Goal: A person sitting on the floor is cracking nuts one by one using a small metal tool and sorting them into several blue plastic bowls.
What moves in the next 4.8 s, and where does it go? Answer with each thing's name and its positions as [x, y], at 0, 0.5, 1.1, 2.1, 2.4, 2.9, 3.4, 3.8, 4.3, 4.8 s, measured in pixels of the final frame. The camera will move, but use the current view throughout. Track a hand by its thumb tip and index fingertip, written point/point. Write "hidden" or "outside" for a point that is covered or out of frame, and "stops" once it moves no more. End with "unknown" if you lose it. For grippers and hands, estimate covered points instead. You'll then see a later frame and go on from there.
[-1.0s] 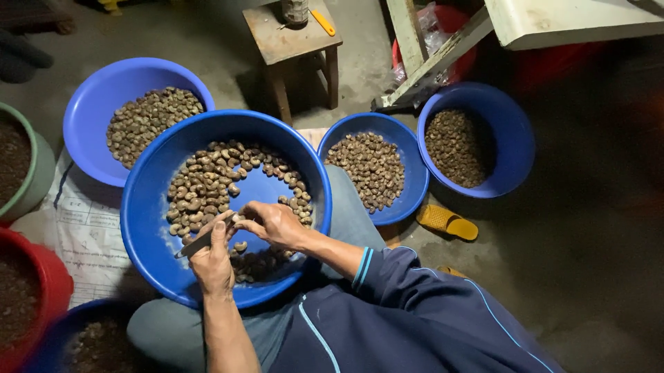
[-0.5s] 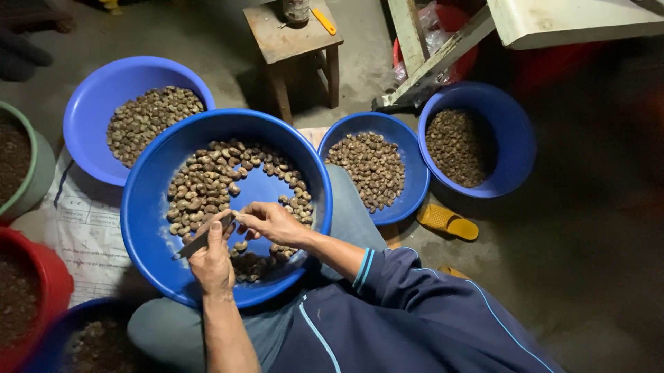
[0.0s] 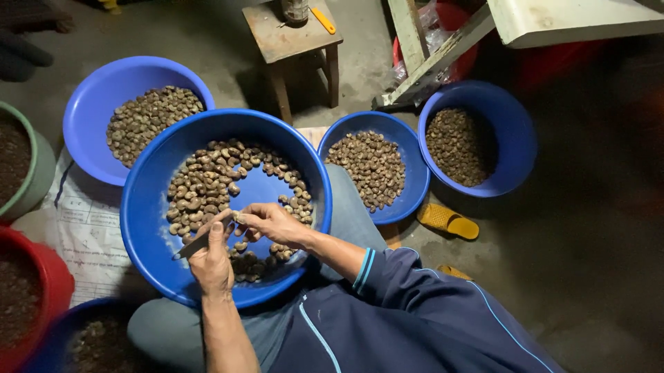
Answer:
cashew nut: [238, 217] [237, 214] [250, 199] hidden hidden hidden hidden hidden hidden hidden
cashew nut: hidden hidden hidden hidden hidden [241, 220] [239, 217] [241, 214] [247, 207] hidden
right hand: [240, 218]/[237, 221] [241, 215]/[238, 220] [252, 204]/[251, 203] [277, 217]/[271, 215] [274, 214]/[273, 212] [243, 221]/[241, 213] [239, 217]/[237, 207] [241, 214]/[237, 208] [253, 208]/[246, 202] [334, 162]/[331, 154]

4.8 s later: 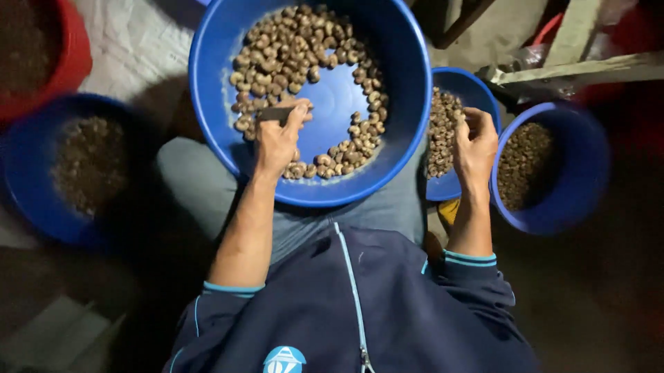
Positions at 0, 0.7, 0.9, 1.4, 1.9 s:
small flat metal knife: [276, 114] [285, 108] [287, 109] [301, 117] [305, 120]
left hand: [305, 107]/[308, 104] [311, 101]/[315, 94] [315, 104]/[319, 98] [330, 113]/[334, 108] [333, 116]/[339, 110]
right hand: [463, 121]/[465, 110] [324, 159]/[320, 154] [319, 156]/[321, 141] [340, 123]/[342, 104] [340, 124]/[339, 101]

